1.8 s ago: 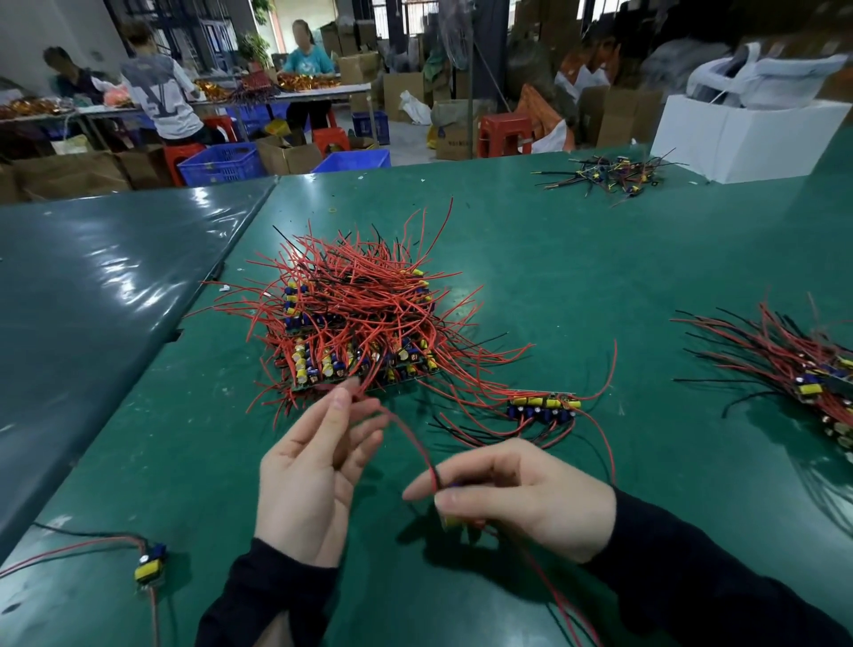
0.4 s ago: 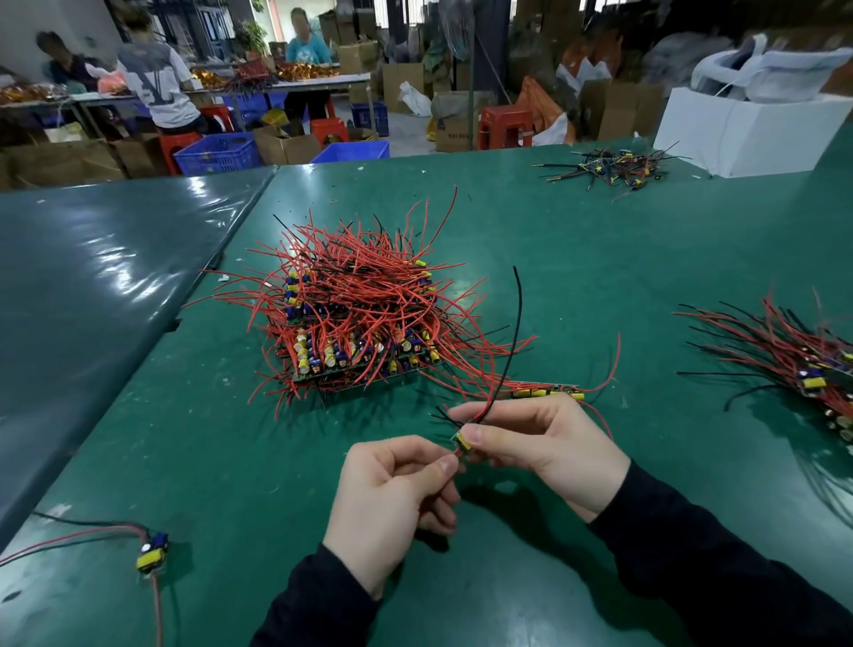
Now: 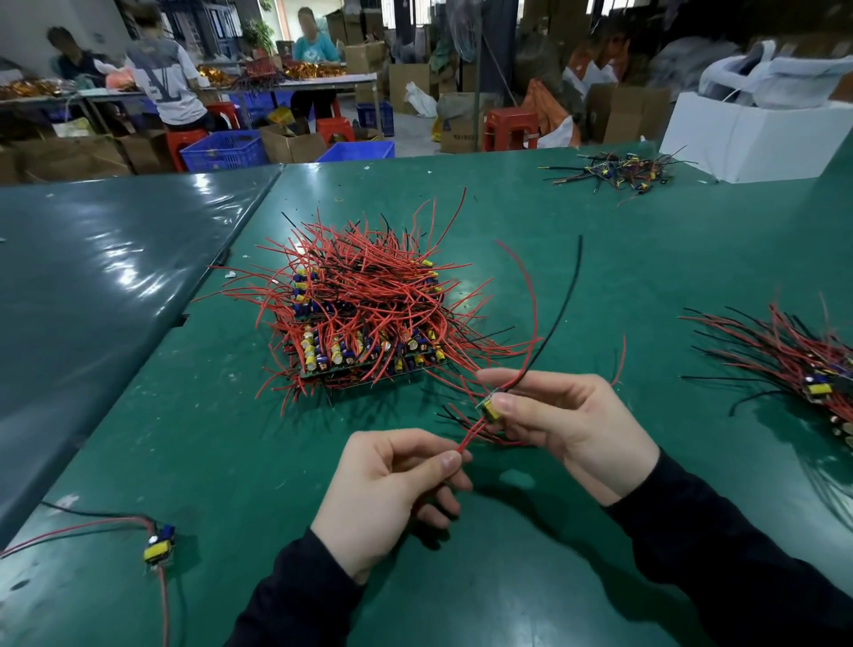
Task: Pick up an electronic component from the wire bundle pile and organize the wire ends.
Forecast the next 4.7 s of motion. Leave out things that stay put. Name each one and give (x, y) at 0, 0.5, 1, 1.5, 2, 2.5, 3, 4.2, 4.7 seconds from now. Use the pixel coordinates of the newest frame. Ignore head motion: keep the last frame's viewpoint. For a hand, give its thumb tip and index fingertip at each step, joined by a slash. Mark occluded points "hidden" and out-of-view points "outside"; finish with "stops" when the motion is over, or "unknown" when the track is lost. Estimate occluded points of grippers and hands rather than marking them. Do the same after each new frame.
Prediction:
small circuit board with red and black wires: (492, 408) (501, 406) (506, 397) (544, 361) (553, 356) (573, 344) (478, 400) (352, 387) (414, 404)
left hand: (458, 457)/(470, 465) (457, 449)/(461, 475) (443, 455)/(451, 467) (444, 450)/(455, 461) (446, 441)/(440, 476) (446, 432)/(440, 477) (454, 418)/(457, 406) (364, 398)/(370, 385) (420, 415)/(432, 396)
right hand: (500, 412)/(473, 381) (469, 437)/(469, 443) (479, 419)/(473, 425) (511, 384)/(502, 387) (523, 380)/(503, 382) (543, 370)/(517, 366) (475, 439)/(471, 455) (431, 498)/(416, 514) (447, 500)/(432, 459)

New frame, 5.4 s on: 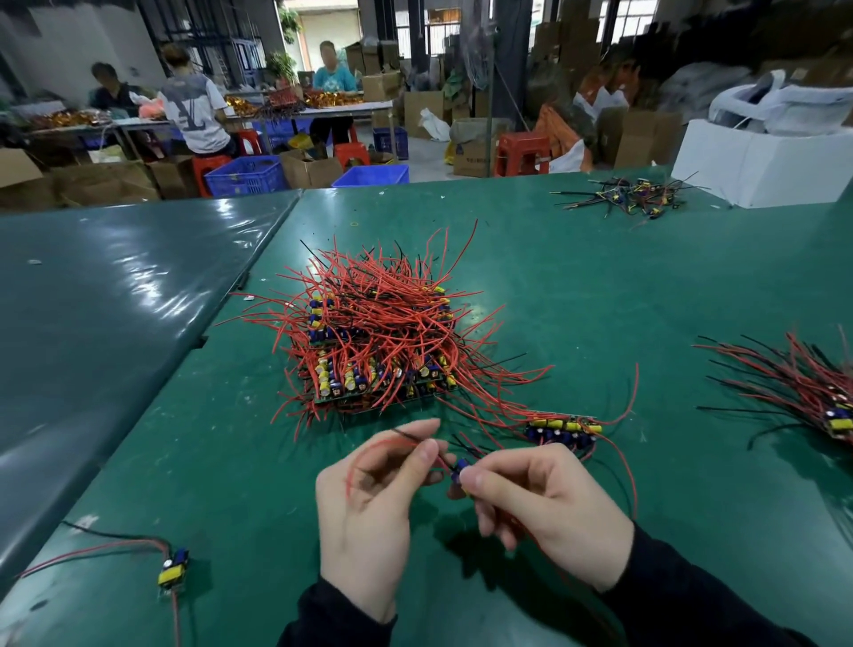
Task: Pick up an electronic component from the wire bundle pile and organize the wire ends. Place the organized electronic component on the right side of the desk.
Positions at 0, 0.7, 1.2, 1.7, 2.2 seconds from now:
small circuit board with red and black wires: (462, 471) (465, 522) (655, 531) outside outside
left hand: (435, 448)/(444, 444) (354, 409)/(371, 406) (444, 449)/(479, 462) (425, 433)/(462, 452) (382, 425)/(407, 429)
right hand: (467, 479)/(456, 506) (457, 513)/(459, 547) (660, 527)/(644, 555) outside (543, 430)/(555, 399)

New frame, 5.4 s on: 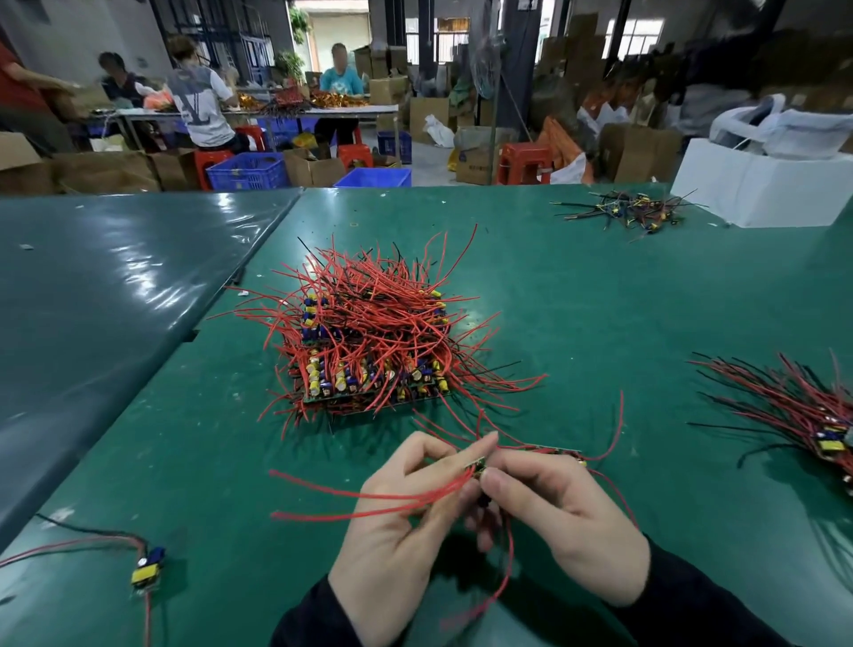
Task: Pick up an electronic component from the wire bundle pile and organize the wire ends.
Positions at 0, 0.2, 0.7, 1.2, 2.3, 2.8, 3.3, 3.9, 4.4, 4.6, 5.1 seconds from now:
small circuit board with red and black wires: (481, 472) (485, 472) (469, 502) (465, 507) (470, 525) (468, 541) (482, 540) (484, 554) (476, 518) (474, 523) (475, 562)
left hand: (483, 474)/(498, 432) (478, 472)/(489, 435) (469, 471)/(469, 487) (450, 472)/(447, 453) (441, 463)/(459, 466) (425, 455)/(433, 454) (403, 445)/(402, 432) (346, 416)/(348, 407) (458, 484)/(464, 469) (444, 471)/(455, 475) (406, 435)/(428, 423)
right hand: (477, 475)/(464, 507) (477, 475)/(480, 511) (458, 500)/(494, 531) (453, 508)/(471, 542) (452, 510)/(467, 543) (448, 526)/(467, 561) (447, 531)/(470, 566) (445, 548)/(471, 579) (459, 502)/(465, 530) (457, 510)/(468, 539) (446, 533)/(445, 544)

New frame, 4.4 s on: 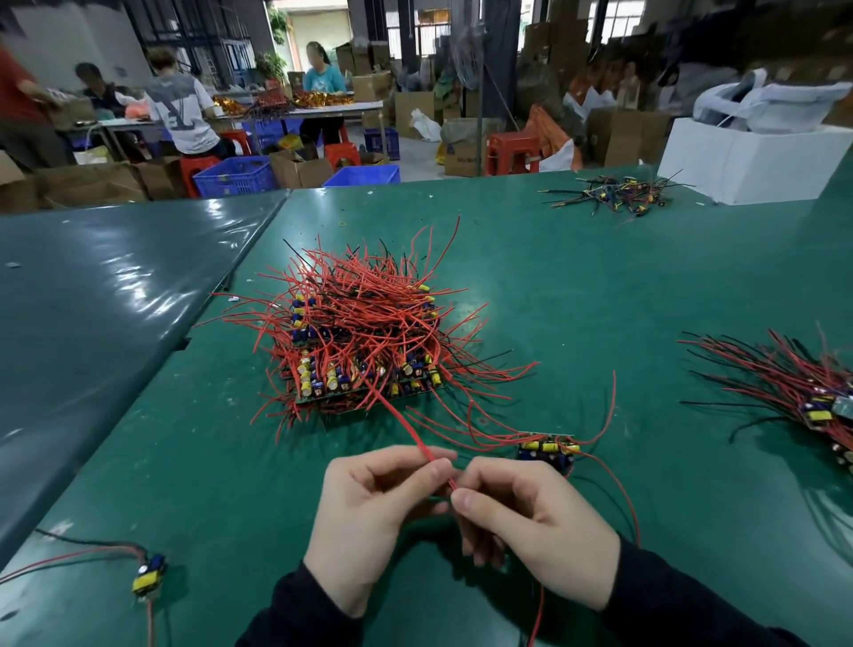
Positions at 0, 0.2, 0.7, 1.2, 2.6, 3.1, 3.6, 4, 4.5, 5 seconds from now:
small circuit board with red and black wires: (469, 508) (467, 513) (469, 551) (488, 424) (469, 491) (468, 519) (482, 532) (473, 532) (490, 511) (486, 515)
left hand: (449, 475)/(456, 461) (435, 464)/(447, 467) (396, 431)/(417, 417) (494, 518)/(479, 457) (465, 500)/(467, 463) (481, 501)/(462, 470) (490, 520)/(462, 489) (460, 491)/(464, 480) (439, 466)/(445, 475) (398, 440)/(426, 440)
right hand: (451, 493)/(458, 520) (449, 501)/(461, 529) (438, 524)/(439, 535) (505, 435)/(503, 424) (448, 488)/(456, 546) (446, 501)/(453, 562) (455, 508)/(449, 527) (446, 498)/(457, 550) (457, 499)/(461, 531) (441, 500)/(446, 515)

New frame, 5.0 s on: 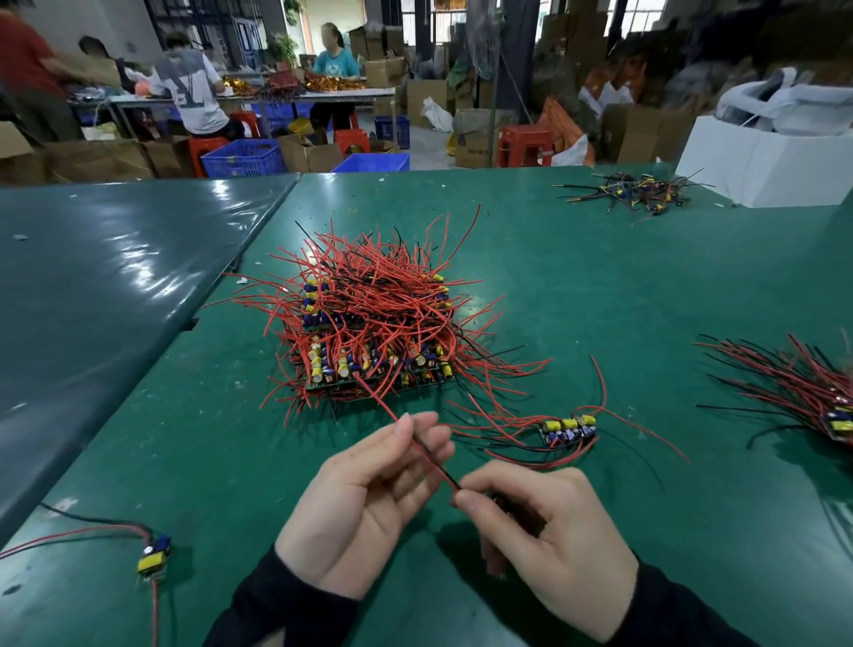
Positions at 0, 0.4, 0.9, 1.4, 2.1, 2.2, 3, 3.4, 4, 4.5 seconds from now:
small circuit board with red and black wires: (504, 510) (504, 513) (516, 492) (514, 491) (498, 508) (493, 514) (480, 540) (480, 562) (528, 555) (515, 583)
left hand: (415, 430)/(443, 431) (395, 413)/(406, 437) (371, 399)/(374, 442) (337, 379)/(408, 370) (433, 444)/(452, 428) (435, 440)/(449, 420) (385, 416)/(385, 407) (397, 414)/(403, 409) (490, 499)/(491, 492) (442, 450)/(439, 445)
right hand: (457, 492)/(462, 508) (454, 497)/(458, 514) (468, 481)/(471, 491) (472, 470)/(474, 490) (461, 493)/(468, 518) (462, 499)/(459, 512) (450, 516)/(459, 542) (456, 523)/(463, 544) (470, 504)/(490, 535) (467, 526)/(475, 554)

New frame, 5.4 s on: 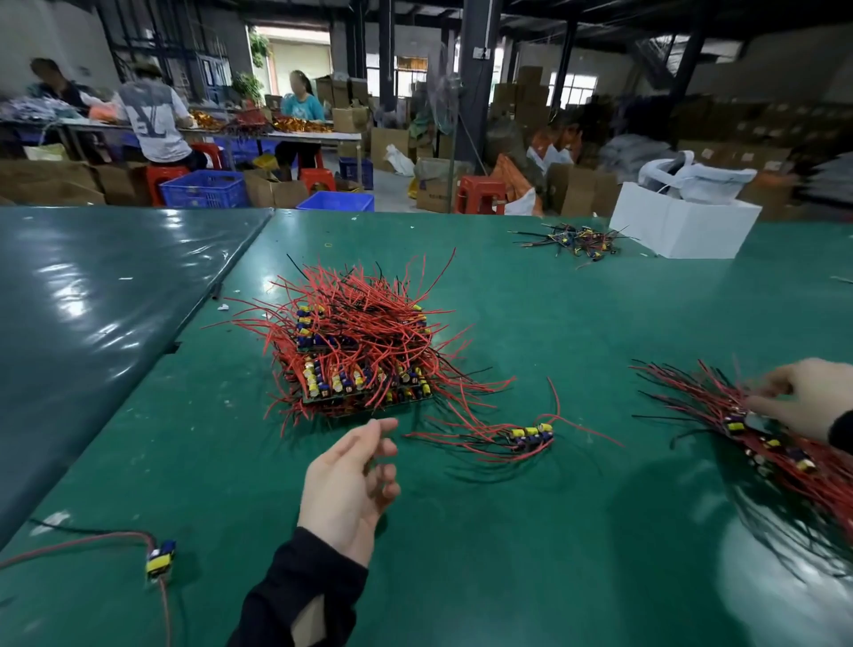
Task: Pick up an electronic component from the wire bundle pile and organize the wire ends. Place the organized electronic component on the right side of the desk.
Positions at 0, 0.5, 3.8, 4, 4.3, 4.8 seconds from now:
small circuit board with red and black wires: hidden (539, 433) (449, 526) (459, 481) (469, 468) (453, 456)
right hand: (747, 406)/(774, 416) (521, 424)/(512, 402) (450, 546)/(445, 503) (452, 516)/(471, 490) (455, 495)/(482, 484) (496, 455)/(476, 437)

